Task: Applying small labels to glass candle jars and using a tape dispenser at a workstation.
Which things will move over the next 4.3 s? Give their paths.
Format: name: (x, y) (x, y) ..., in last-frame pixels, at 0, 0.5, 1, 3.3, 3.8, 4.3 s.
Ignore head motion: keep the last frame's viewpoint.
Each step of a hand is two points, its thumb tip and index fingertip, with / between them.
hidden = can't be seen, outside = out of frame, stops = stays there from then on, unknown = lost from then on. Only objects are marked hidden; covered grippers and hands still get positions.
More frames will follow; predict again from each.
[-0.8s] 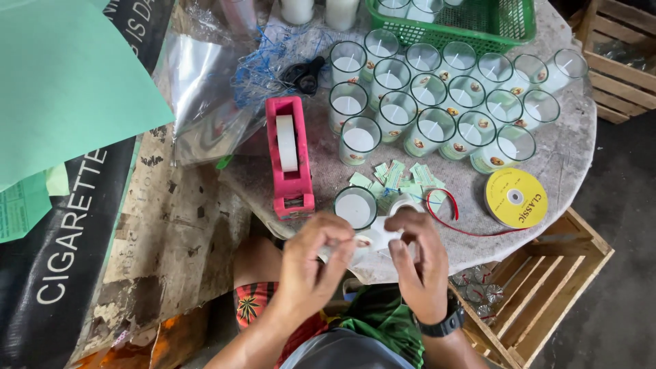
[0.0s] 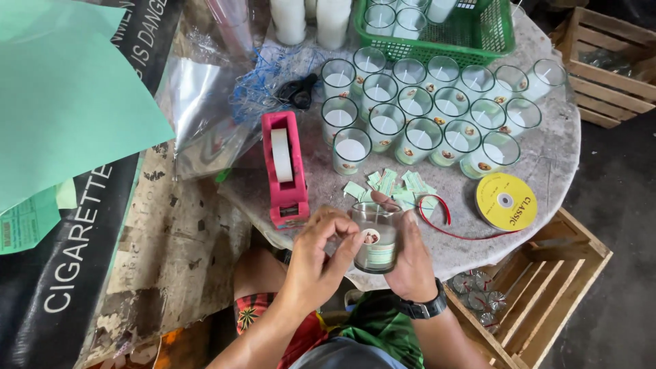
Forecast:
glass candle jar: (375, 239) (374, 239) (373, 235) (550, 101) stops
glass candle jar: hidden hidden hidden outside outside (427, 117)
right hand: (404, 216)/(371, 200) (399, 219)/(373, 204) (378, 238)/(375, 201) (449, 14)/outside outside (440, 139)/(452, 131)

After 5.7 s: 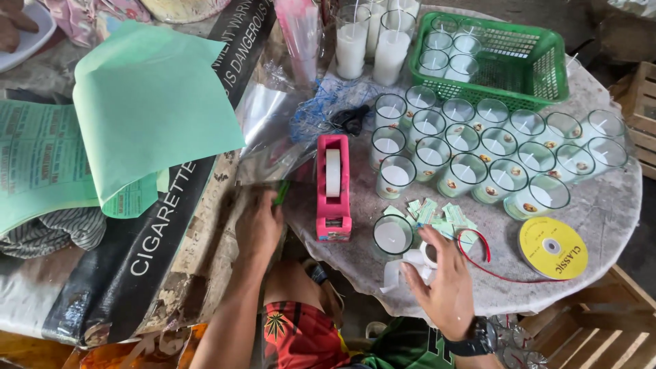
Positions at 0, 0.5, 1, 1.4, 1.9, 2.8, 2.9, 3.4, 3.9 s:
green utility knife: (281, 193) (287, 205) (286, 240) (350, 225) (371, 279) (395, 262) stops
left hand: (278, 209)/(276, 199) (287, 220)/(279, 211) (279, 269)/(266, 250) (330, 269)/(339, 254) (377, 317)/(377, 291) (403, 294)/(401, 272) (402, 294)/(401, 273) (397, 295)/(396, 274) (402, 292)/(399, 269)
right hand: (404, 264)/(427, 229) (380, 257)/(414, 215) (376, 256)/(406, 215) (388, 262)/(414, 212) (381, 260)/(407, 221) (375, 258)/(413, 236) (380, 257)/(411, 237) (389, 262)/(399, 244) (391, 263)/(398, 247)

